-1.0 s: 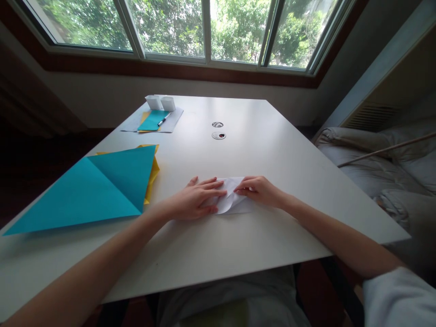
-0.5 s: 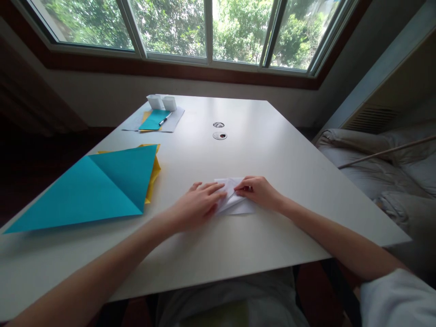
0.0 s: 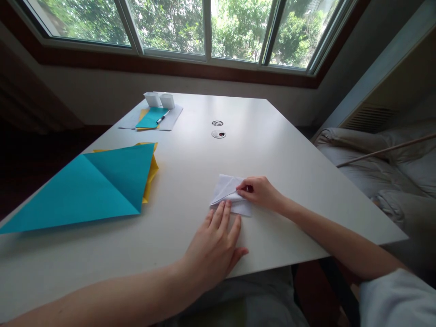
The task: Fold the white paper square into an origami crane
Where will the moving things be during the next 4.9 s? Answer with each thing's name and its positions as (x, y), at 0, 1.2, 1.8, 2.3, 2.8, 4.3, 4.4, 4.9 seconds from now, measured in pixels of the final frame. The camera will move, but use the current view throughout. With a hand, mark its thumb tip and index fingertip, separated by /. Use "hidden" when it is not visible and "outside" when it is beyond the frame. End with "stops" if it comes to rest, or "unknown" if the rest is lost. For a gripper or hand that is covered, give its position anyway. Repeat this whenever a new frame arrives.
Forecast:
left hand: (247, 246)/(238, 216) (246, 244)/(240, 217) (246, 244)/(239, 215) (246, 245)/(239, 216) (245, 245)/(237, 213) (244, 247)/(227, 217) stops

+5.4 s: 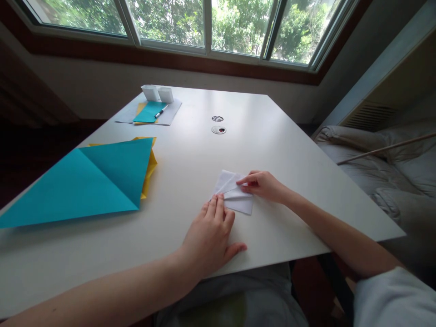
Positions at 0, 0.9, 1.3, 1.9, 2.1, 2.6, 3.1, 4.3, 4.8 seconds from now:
left hand: (245, 243)/(228, 215) (242, 230)/(227, 200) stops
right hand: (242, 189)/(237, 185) (242, 189)/(237, 187) (241, 201)/(229, 197) (244, 207)/(235, 200) (255, 206)/(245, 200) (261, 206)/(252, 201) (255, 187)/(248, 185) unknown

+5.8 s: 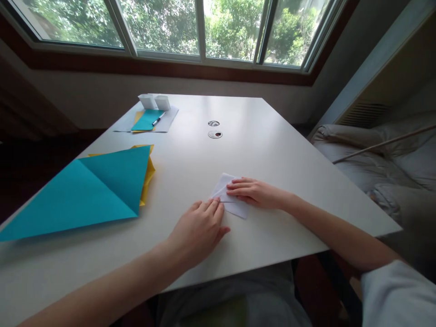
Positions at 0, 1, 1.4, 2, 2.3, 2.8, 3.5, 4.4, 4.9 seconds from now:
left hand: (227, 224)/(224, 208) (214, 192)/(213, 193) (212, 194)/(218, 192) (221, 218)/(223, 196) (219, 220)/(220, 197) (214, 210)/(217, 202) (212, 206)/(225, 199) (218, 215)/(226, 195) (218, 215)/(227, 196)
right hand: (240, 197)/(228, 194) (243, 192)/(242, 183) (246, 186)/(241, 189) (234, 222)/(223, 193) (238, 225)/(235, 187) (246, 212)/(233, 194) (244, 200)/(238, 200) (236, 189)/(238, 190) (238, 189)/(239, 190)

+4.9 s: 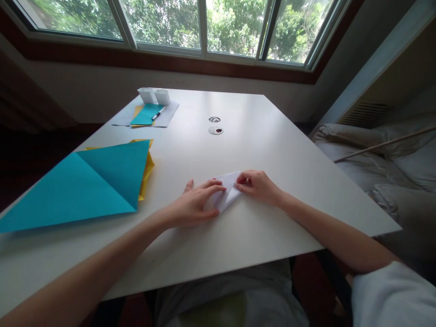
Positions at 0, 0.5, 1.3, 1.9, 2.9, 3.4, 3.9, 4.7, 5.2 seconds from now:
left hand: (218, 211)/(227, 192) (217, 211)/(230, 198) (216, 207)/(230, 200) (227, 202)/(229, 201) (225, 207)/(233, 195) (221, 216)/(234, 198) (227, 205)/(233, 199) (227, 206)/(227, 190) unknown
right hand: (238, 185)/(239, 187) (238, 184)/(234, 183) (238, 184)/(233, 186) (238, 185)/(233, 186) (239, 184)/(237, 184) (239, 184)/(237, 184) (239, 184)/(236, 184) (232, 201)/(237, 188) (247, 185)/(249, 180)

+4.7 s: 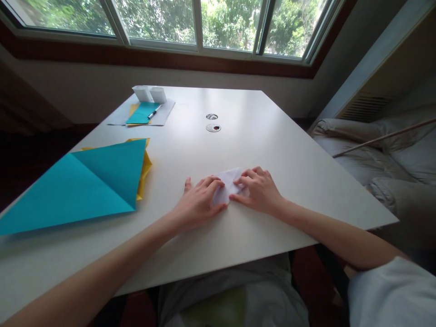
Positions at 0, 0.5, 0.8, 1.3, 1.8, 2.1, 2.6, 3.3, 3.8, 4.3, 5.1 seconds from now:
folded white origami paper: (230, 184) (231, 184) (231, 185) (223, 200) (224, 196) (232, 180) (235, 185) (231, 186) stops
right hand: (230, 198)/(235, 185) (245, 182)/(247, 176) (246, 184)/(237, 182) (236, 225)/(221, 211) (234, 215)/(225, 208) (240, 195)/(241, 193) (255, 193)/(237, 187) (237, 192)/(237, 192) stops

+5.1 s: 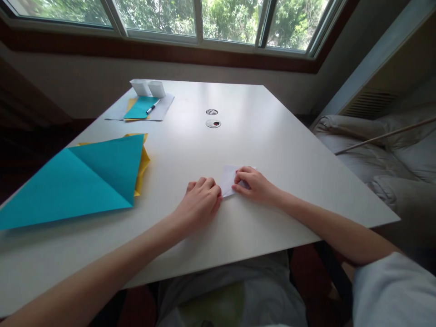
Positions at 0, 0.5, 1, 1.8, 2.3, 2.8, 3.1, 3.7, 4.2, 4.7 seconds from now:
left hand: (221, 197)/(218, 202) (221, 197)/(221, 199) (219, 195)/(219, 199) (215, 211)/(224, 197) (222, 212)/(220, 201) (223, 209)/(223, 197) (224, 209)/(223, 197) (224, 210)/(224, 198) (223, 210)/(224, 198) (227, 210)/(225, 199)

